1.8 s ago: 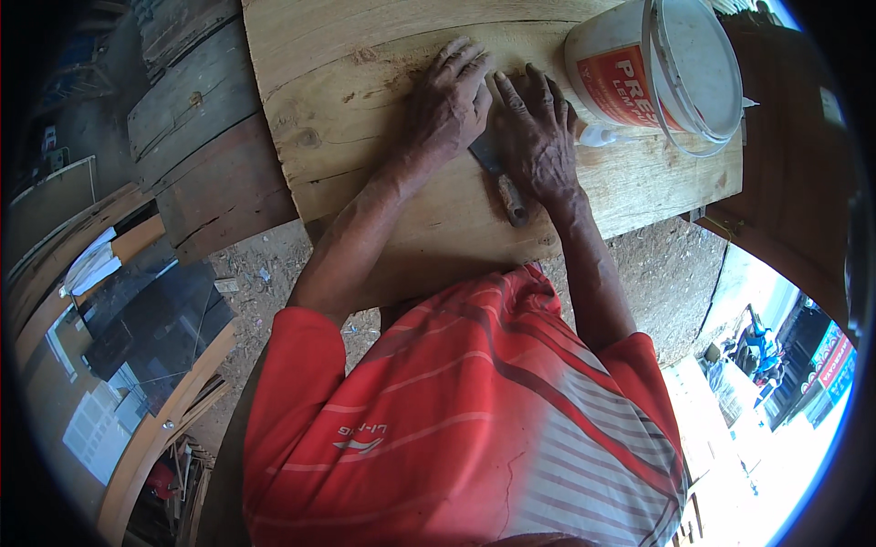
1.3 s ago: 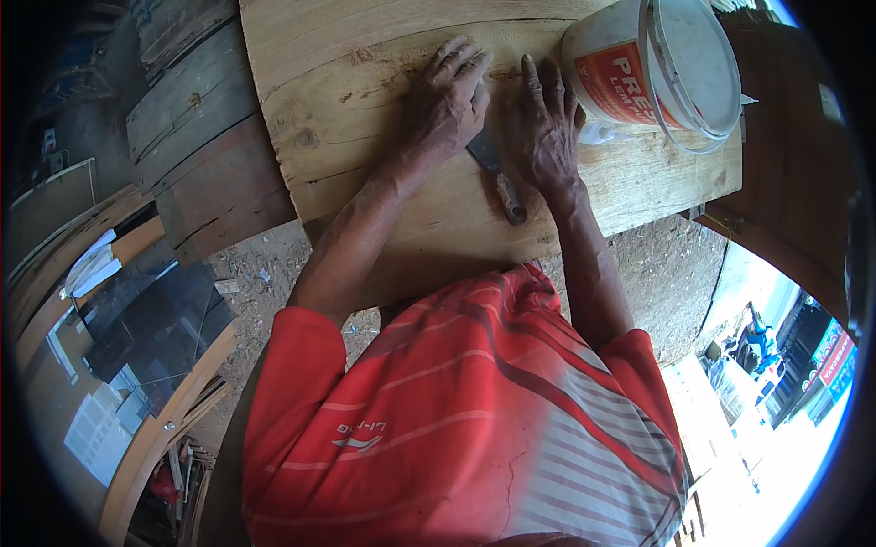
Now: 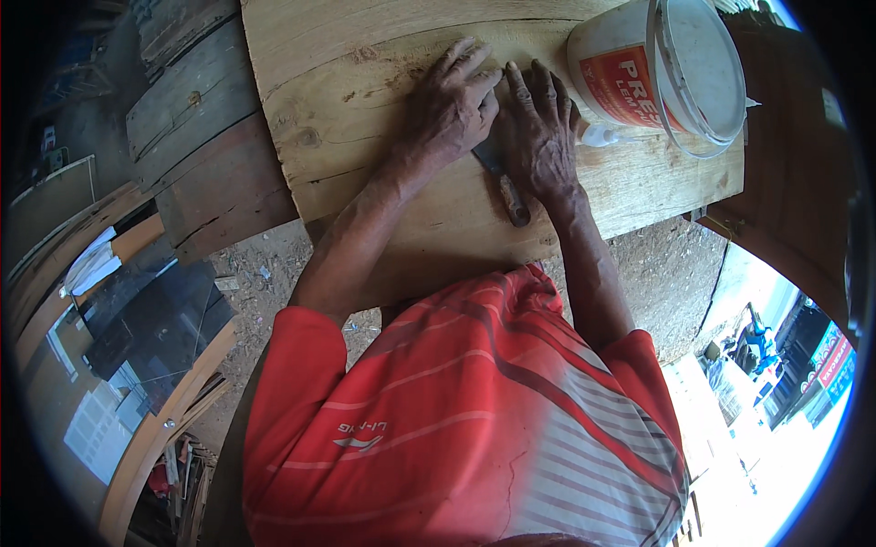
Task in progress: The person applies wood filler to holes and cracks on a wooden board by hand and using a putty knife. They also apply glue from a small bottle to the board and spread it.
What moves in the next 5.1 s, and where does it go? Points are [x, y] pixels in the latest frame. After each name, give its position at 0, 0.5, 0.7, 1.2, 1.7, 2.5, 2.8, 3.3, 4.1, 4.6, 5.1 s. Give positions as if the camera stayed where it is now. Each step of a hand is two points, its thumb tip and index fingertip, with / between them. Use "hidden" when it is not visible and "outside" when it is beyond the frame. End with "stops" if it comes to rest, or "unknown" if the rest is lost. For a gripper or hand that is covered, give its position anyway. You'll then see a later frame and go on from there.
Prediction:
putty knife with wooden handle: [504, 178] [496, 157] [506, 130] [512, 109] [536, 112] [473, 119] [424, 82] [402, 69] [550, 121] [552, 109] [535, 121]
left hand: [485, 89]/[494, 67] [483, 85]/[494, 59] [470, 69]/[481, 44] [477, 68]/[483, 48] [476, 68]/[482, 49] [344, 66]/[335, 41] [366, 78]/[357, 46] [369, 76]/[366, 43] [353, 75]/[346, 44] stops
right hand: [500, 112]/[510, 66] [493, 187]/[497, 139] [504, 173]/[500, 132] [521, 147]/[508, 110] [530, 149]/[534, 112] [482, 157]/[479, 121] [447, 113]/[431, 83] [424, 98]/[405, 72] [557, 148]/[557, 121] [564, 130]/[567, 121] [538, 158]/[538, 118]

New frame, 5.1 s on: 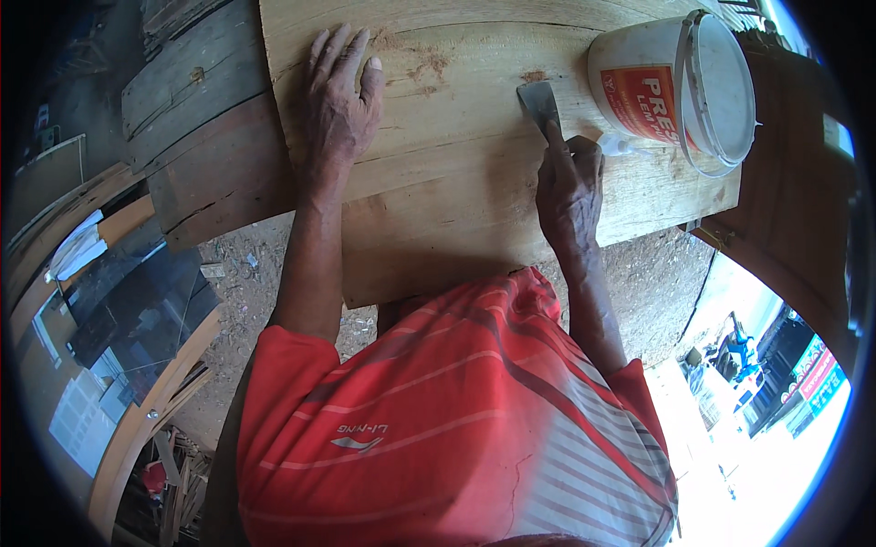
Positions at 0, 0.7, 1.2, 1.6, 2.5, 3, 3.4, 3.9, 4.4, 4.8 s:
putty knife with wooden handle: [549, 124] [551, 105] [564, 110] [543, 109] [503, 100] [394, 49] [395, 66] [396, 70] [407, 65] [450, 86]
left hand: [374, 61]/[364, 31] [372, 62]/[361, 33] [373, 62]/[360, 35] [371, 61]/[360, 33] [370, 61]/[361, 31] [358, 55]/[353, 27] stops
right hand: [549, 161]/[553, 122] [549, 145]/[552, 108] [555, 150]/[564, 114] [535, 145]/[545, 111] [502, 135]/[504, 102] [405, 81]/[398, 58] [404, 98]/[398, 68] [399, 112]/[397, 74] [413, 109]/[409, 76] [455, 127]/[449, 91]

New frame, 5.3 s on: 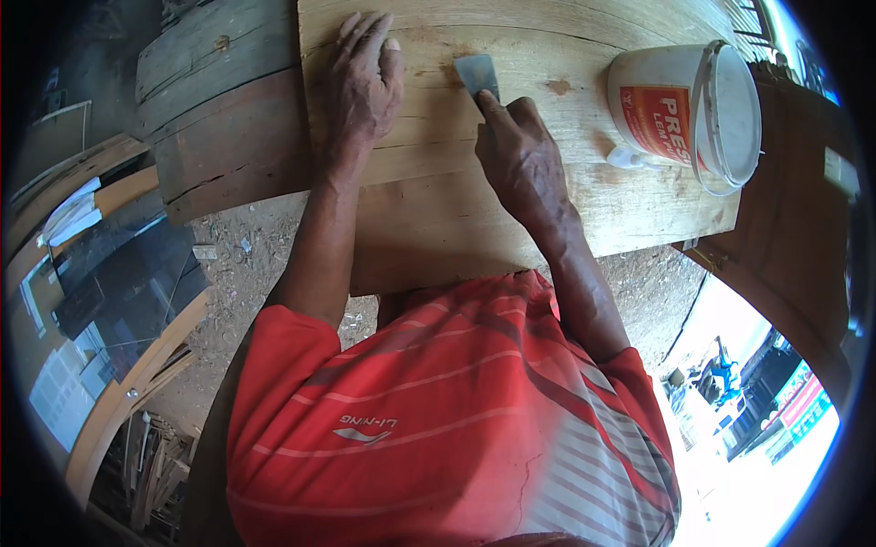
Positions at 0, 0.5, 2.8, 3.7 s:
putty knife with wooden handle: [485, 92] [549, 131] [554, 123] [546, 118]
right hand: [484, 138]/[484, 103] [539, 168]/[554, 132] [546, 153]/[558, 124] [540, 154]/[550, 121]

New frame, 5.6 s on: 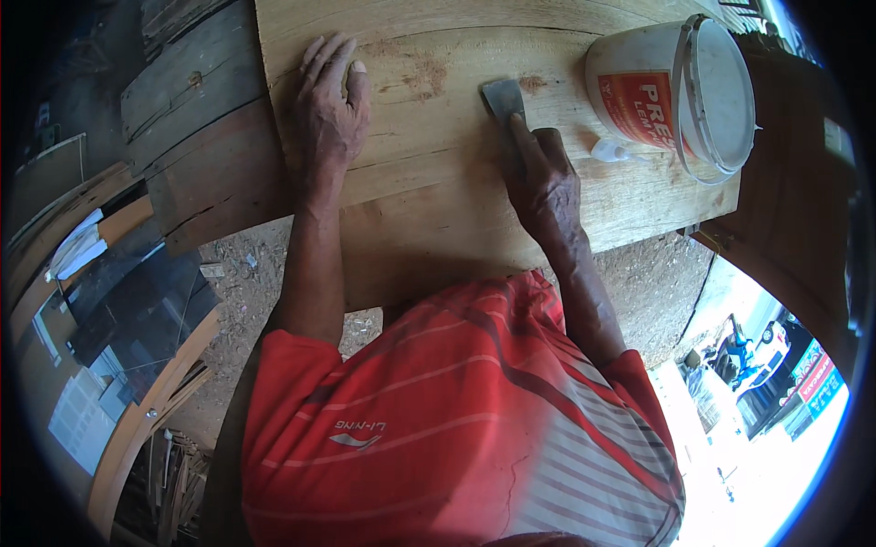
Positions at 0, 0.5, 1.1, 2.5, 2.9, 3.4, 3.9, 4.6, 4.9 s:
putty knife with wooden handle: [512, 116] [509, 121] [539, 124] [533, 117] [525, 125] [524, 179] stops
left hand: [354, 63]/[348, 39] [355, 64]/[348, 41] [355, 63]/[349, 42] [356, 65]/[347, 43] [351, 65]/[344, 42] [345, 65]/[336, 41] [362, 80]/[350, 43] [368, 156]/[353, 138] [474, 91]/[437, 59]
right hand: [504, 162]/[512, 120] [507, 163]/[511, 123] [537, 161]/[540, 129] [523, 150]/[533, 119] [518, 170]/[526, 129] [537, 219]/[553, 190] [645, 200]/[652, 184] [655, 179]/[658, 163] [644, 177]/[647, 167]

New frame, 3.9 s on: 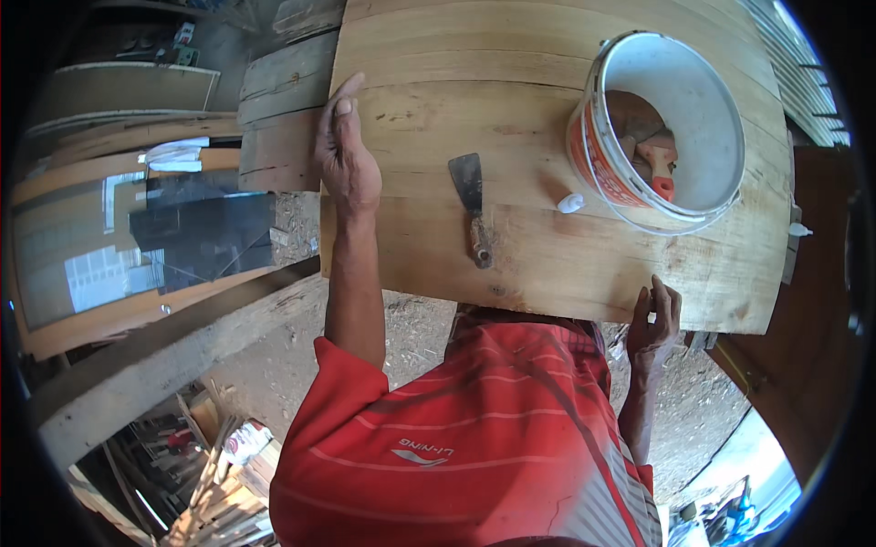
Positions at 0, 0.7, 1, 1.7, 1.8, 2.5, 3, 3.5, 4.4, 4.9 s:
white plastic bucket with red label: [656, 133] [656, 133] [656, 133] [606, 99] [589, 71] [324, 202] [347, 209] stops
left hand: [344, 104]/[355, 81] [375, 167]/[374, 153] [423, 124]/[417, 101] [537, 57]/[519, 10] [503, 37]/outside [243, 238]/[219, 214] [262, 223]/[250, 198] [263, 221]/[251, 197] [259, 222]/[246, 201] [257, 224]/[247, 202]
right hand: [643, 290]/[654, 272] [664, 271]/[672, 255] [650, 266]/[656, 255] [666, 275]/[673, 256] [668, 275]/[674, 256] [697, 228]/[697, 216] [683, 161]/[677, 140] [681, 168]/[682, 143] [685, 175]/[675, 142] [680, 172]/[675, 141]

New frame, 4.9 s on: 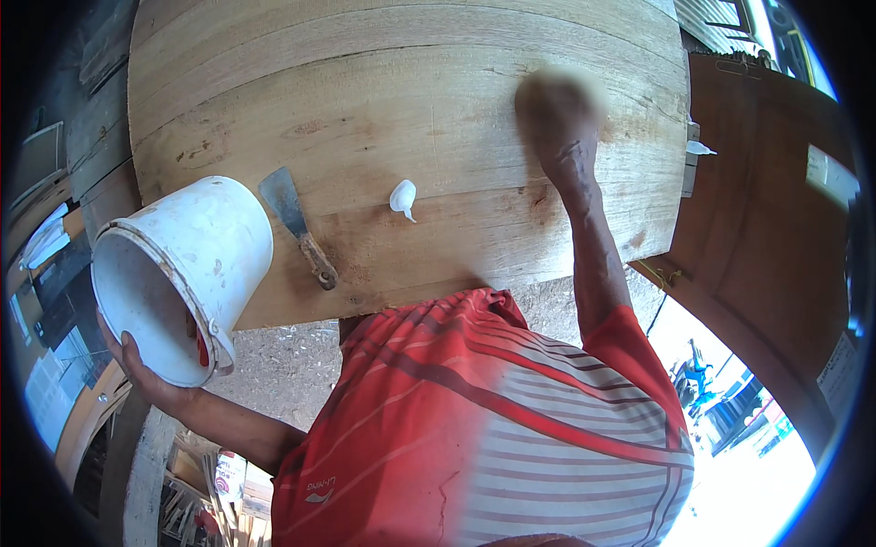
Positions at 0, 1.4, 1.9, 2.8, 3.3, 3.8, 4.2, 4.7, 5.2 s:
putty knife with wooden handle: [301, 234] [301, 234] [295, 255] [595, 135] [597, 127] [598, 131] [583, 181] [612, 218] [612, 218]
small white glue bottle: [402, 198] [402, 198] [402, 198] [402, 198] [402, 198] [402, 198] [402, 198] [409, 187] [546, 172]
left hand: [119, 335]/[103, 305] [334, 337]/[301, 308] [308, 296]/[297, 290] [527, 148]/[525, 121] [519, 143]/[519, 119] [520, 145]/[523, 123] [445, 240]/[441, 234] [412, 179]/[391, 160] [519, 185]/[504, 158]
right hand: [546, 109]/[536, 76] [527, 151]/[533, 134] [435, 303]/[423, 275] [584, 154]/[584, 124] [581, 144]/[577, 115] [576, 149]/[574, 120] [550, 188]/[548, 159] [447, 207]/[447, 160] [519, 181]/[534, 152]

